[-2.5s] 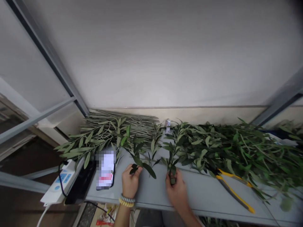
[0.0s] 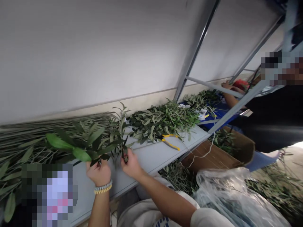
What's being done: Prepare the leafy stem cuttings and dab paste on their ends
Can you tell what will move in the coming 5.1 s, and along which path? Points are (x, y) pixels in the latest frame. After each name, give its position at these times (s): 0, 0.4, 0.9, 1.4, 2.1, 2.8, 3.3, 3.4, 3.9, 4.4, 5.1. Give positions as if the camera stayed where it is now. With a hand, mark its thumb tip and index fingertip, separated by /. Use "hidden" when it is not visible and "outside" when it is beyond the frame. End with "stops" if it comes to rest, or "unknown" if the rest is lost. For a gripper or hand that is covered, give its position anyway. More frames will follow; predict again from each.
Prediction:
leafy olive sprig: (95, 144) (75, 148) (92, 133) (159, 128) (178, 134) (171, 134) (172, 137) (172, 138) (162, 136) (158, 136) (156, 135)
leafy olive sprig: (121, 129) (96, 136) (95, 141) (94, 146) stops
leafy olive sprig: (73, 145) (55, 146) (98, 147) (137, 140) (156, 137) (136, 141) (143, 139) (146, 141) (141, 139) (130, 140) (126, 140)
left hand: (103, 154)/(103, 159) (90, 157)/(88, 161) (107, 159)/(106, 162) (145, 162)/(142, 159) (153, 163)/(159, 161) (141, 158)/(143, 155) (148, 159)/(148, 157) (148, 160)/(150, 159) (142, 161)/(145, 158) (129, 162)/(134, 157) (132, 159)/(135, 157)
right hand: (123, 159)/(122, 153) (104, 163)/(104, 153) (114, 162)/(111, 151) (151, 143)/(147, 146) (166, 149)/(160, 147) (162, 152)/(156, 153) (174, 153)/(161, 157) (177, 151)/(161, 157) (164, 151)/(157, 160) (160, 153)/(157, 163) (158, 154)/(152, 162)

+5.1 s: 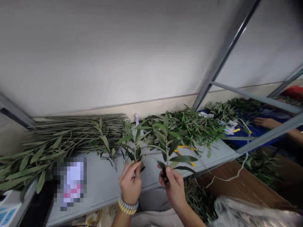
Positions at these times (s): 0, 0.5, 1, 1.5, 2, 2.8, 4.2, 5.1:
leafy olive sprig: (167, 145) (160, 148) (159, 155) (159, 144) (137, 125) (142, 123) (133, 124) (138, 125)
leafy olive sprig: (106, 145) (106, 145) (106, 145) (106, 145) (106, 145) (106, 136) (100, 127) (101, 138)
leafy olive sprig: (135, 145) (117, 134) (119, 110) (35, 146) (71, 138) (95, 133) (96, 127) (93, 131)
small leafy olive sprig: (124, 144) (124, 144) (124, 144) (124, 144) (124, 144) (125, 138) (121, 148) (125, 143)
left hand: (139, 166)/(142, 164) (127, 154)/(126, 150) (132, 130)/(125, 126) (60, 168)/(59, 164) (95, 146)/(91, 148) (109, 142)/(103, 142) (100, 141)/(92, 136) (129, 156)/(131, 154)
right hand: (166, 167)/(160, 174) (161, 168)/(159, 179) (164, 175)/(160, 174) (159, 164)/(156, 169) (136, 139)/(134, 146) (127, 140)/(136, 141) (122, 148)/(131, 146) (126, 152)/(135, 150)

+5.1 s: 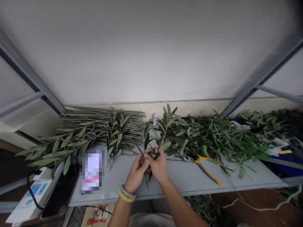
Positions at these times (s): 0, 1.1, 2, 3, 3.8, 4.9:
leafy olive sprig: (166, 129) (131, 147) (119, 160) stops
small leafy olive sprig: (145, 144) (141, 147) (138, 153) (135, 151) (131, 158) (131, 158)
long bare branched stem: hidden hidden (184, 162) (229, 166) (192, 148) (196, 161)
left hand: (149, 159)/(149, 156) (144, 168)/(140, 158) (141, 168)/(143, 164) (140, 163)/(139, 161) (162, 156)/(158, 149) (177, 134)/(183, 139)
right hand: (146, 154)/(155, 154) (139, 178)/(140, 180) (176, 165)/(173, 160) (263, 176)/(257, 173) (211, 161)/(209, 161) (211, 191)/(208, 193)

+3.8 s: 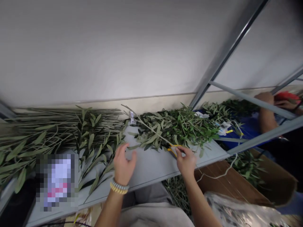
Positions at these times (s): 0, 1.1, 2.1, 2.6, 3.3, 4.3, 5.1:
long bare branched stem: (163, 139) (165, 149) (119, 163) (115, 165) (122, 165) (126, 167) (126, 170)
small white paste tube: (132, 117) (132, 117) (132, 117) (132, 115) (156, 123) (147, 125) (145, 130)
left hand: (134, 150)/(130, 144) (148, 128)/(155, 131) (117, 148)/(121, 145) (115, 154)/(116, 148) (129, 142)/(128, 146) (133, 144)/(132, 154) (133, 148)/(132, 158)
right hand: (177, 148)/(176, 148) (177, 173)/(175, 175) (137, 131)/(134, 126) (134, 120)/(129, 113) (152, 120)/(148, 123) (144, 121)/(139, 125) (143, 128)/(137, 131)

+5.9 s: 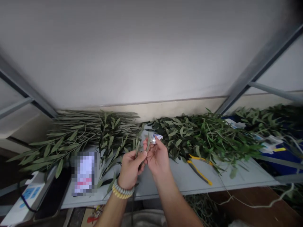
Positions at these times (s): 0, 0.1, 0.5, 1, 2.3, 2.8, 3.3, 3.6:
long bare branched stem: (137, 170) (137, 170) (139, 164) (125, 170) (120, 173) (128, 168) (155, 169) (154, 174)
small white paste tube: (156, 138) (155, 140) (152, 137) (156, 130) (148, 119) stops
left hand: (147, 152)/(144, 162) (146, 151)/(144, 162) (148, 147)/(147, 156) (127, 153)/(126, 159) (125, 161)/(123, 164) (130, 158)/(129, 161) (164, 154)/(160, 160) (160, 155)/(157, 160)
right hand: (153, 136)/(150, 139) (152, 137)/(150, 139) (150, 135)/(149, 136) (156, 128)/(159, 127) (147, 120)/(146, 123) (165, 146)/(167, 139) (223, 195)/(219, 195) (190, 147)/(185, 143)

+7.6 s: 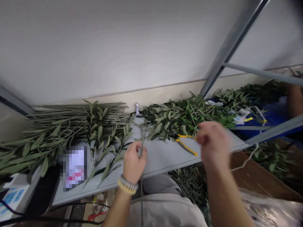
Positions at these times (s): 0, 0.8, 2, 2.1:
long bare branched stem: (142, 161) (145, 151) (135, 147) (135, 148)
left hand: (145, 148)/(141, 144) (149, 150)/(148, 148) (138, 136)/(133, 130) (137, 137)/(132, 130)
right hand: (192, 130)/(187, 132) (147, 134)/(147, 135) (136, 146)/(136, 153) (135, 146)/(135, 152)

